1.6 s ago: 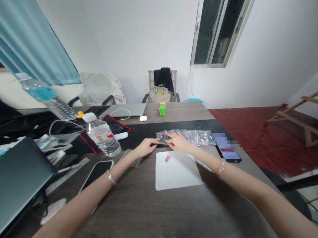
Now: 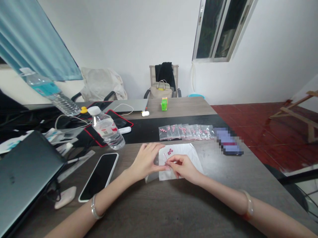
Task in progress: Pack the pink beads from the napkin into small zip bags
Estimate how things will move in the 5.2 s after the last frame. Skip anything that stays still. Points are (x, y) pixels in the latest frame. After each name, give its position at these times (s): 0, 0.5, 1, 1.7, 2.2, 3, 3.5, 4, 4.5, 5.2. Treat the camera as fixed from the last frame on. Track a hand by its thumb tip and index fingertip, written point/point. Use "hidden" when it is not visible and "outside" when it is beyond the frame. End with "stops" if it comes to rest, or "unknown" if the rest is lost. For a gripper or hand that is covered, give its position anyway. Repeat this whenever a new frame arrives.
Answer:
small clear zip bag: (155, 169) (162, 168) (161, 168) (162, 172) (162, 168) (161, 161) (160, 160) (158, 157) stops
left hand: (168, 169)/(166, 149) (168, 172)/(167, 153) (167, 171)/(166, 155) (169, 180)/(167, 157) (166, 173)/(167, 160) (166, 167)/(162, 152) (164, 166)/(162, 152) (163, 162)/(159, 150) stops
right hand: (165, 163)/(166, 167) (165, 166)/(165, 164) (165, 168)/(167, 167) (165, 174)/(164, 174) (166, 166)/(165, 164) (173, 152)/(171, 151) (171, 153)/(169, 153) (169, 156)/(164, 150) (170, 158)/(165, 160) (169, 157)/(171, 155)

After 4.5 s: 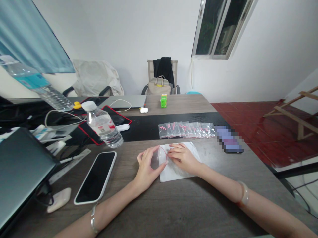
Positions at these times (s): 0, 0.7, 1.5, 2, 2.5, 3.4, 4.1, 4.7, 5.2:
right hand: (171, 156)/(166, 158) (170, 155)/(171, 154) (172, 153)/(167, 151) (173, 152)/(171, 153) (174, 152)/(172, 153) (173, 151)/(170, 150) (169, 159)/(167, 158) (174, 152)/(168, 152) (173, 155)/(170, 157)

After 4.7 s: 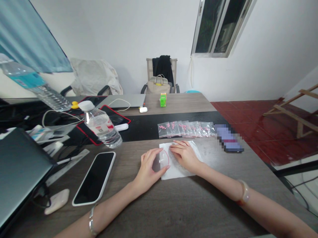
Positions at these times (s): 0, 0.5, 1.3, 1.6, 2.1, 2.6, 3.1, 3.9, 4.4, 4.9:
small clear zip bag: (161, 160) (162, 160) (164, 156) (164, 153) (163, 169) (163, 170) (162, 176) (163, 178) (165, 182) (167, 180)
small cluster of pink beads: hidden hidden hidden (159, 160) (163, 181) (162, 183) (162, 188) (163, 190) (166, 194) (170, 192)
left hand: (166, 165)/(164, 151) (166, 165)/(163, 151) (160, 156)/(165, 153) (159, 151)/(163, 152) (162, 153)/(161, 157) (162, 153)/(161, 160) (166, 160)/(164, 165) (166, 161)/(164, 166) (166, 161)/(166, 170) (168, 162)/(165, 171)
right hand: (174, 152)/(168, 152) (173, 155)/(169, 157) (170, 157)/(168, 158) (175, 150)/(174, 152) (169, 159)/(167, 154) (167, 158)/(171, 163) (166, 163)/(170, 168) (165, 162)/(168, 168) (165, 165)/(169, 170) (164, 164)/(171, 170)

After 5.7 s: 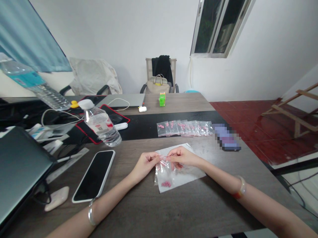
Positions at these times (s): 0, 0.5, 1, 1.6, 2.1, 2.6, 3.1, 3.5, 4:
small clear zip bag: (165, 173) (164, 167) (164, 168) (163, 167) (164, 166) (164, 168) (162, 170) stops
left hand: (165, 157)/(163, 164) (162, 152)/(161, 160) (163, 153)/(163, 156) (164, 153)/(162, 155) (165, 151)/(164, 154) (165, 152)/(164, 155) stops
right hand: (165, 159)/(167, 164) (166, 154)/(169, 161) (167, 154)/(170, 159) (167, 149)/(168, 152) (168, 146)/(168, 151) (168, 147)/(168, 152) (168, 150)/(168, 154) (167, 151)/(168, 154) (167, 160)/(168, 160)

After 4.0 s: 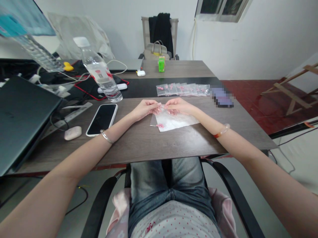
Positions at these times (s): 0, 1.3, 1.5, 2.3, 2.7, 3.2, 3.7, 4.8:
small clear zip bag: (160, 116) (151, 63) (157, 88) (157, 87) (157, 87) (157, 87) (157, 87) hidden
small cluster of pink beads: (160, 126) (152, 57) (158, 83) (158, 82) (158, 82) (158, 82) hidden hidden
bunch of filled zip bags: (186, 90) (186, 90) (186, 90) (186, 90) (186, 90) (186, 90) (177, 89) (187, 88)
left hand: (163, 105)/(161, 109) (150, 77)/(154, 74) (148, 96)/(157, 93) (180, 120)/(176, 106) (178, 121)/(173, 105) (178, 122)/(171, 105) (149, 87)/(148, 83) (186, 94)/(183, 85)
right hand: (164, 108)/(165, 110) (157, 74)/(155, 75) (160, 95)/(159, 97) (174, 112)/(173, 101) (177, 117)/(175, 100) (182, 124)/(177, 103) (196, 90)/(202, 84) (187, 90)/(185, 83)

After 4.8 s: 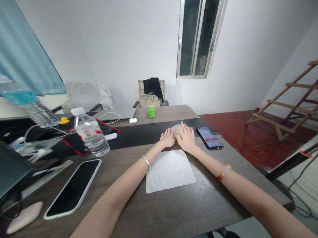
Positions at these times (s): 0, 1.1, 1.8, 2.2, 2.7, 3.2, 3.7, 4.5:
small clear zip bag: hidden (175, 133) (166, 142) (163, 142) (166, 143) (164, 148) (162, 150) (166, 141)
bunch of filled zip bags: (178, 131) (190, 132) stops
left hand: (177, 137)/(174, 129) (172, 130)/(174, 132) (164, 153)/(166, 150) (164, 151)/(163, 148) (164, 148)/(166, 152) (163, 149)/(163, 152) (160, 148)/(162, 151) (159, 150)/(166, 145)
right hand: (177, 135)/(175, 128) (181, 131)/(180, 133) (164, 149)/(166, 154) (165, 148)/(165, 155) (165, 146)/(167, 153) (165, 148)/(167, 154) (165, 151)/(170, 157) (163, 152)/(168, 160)

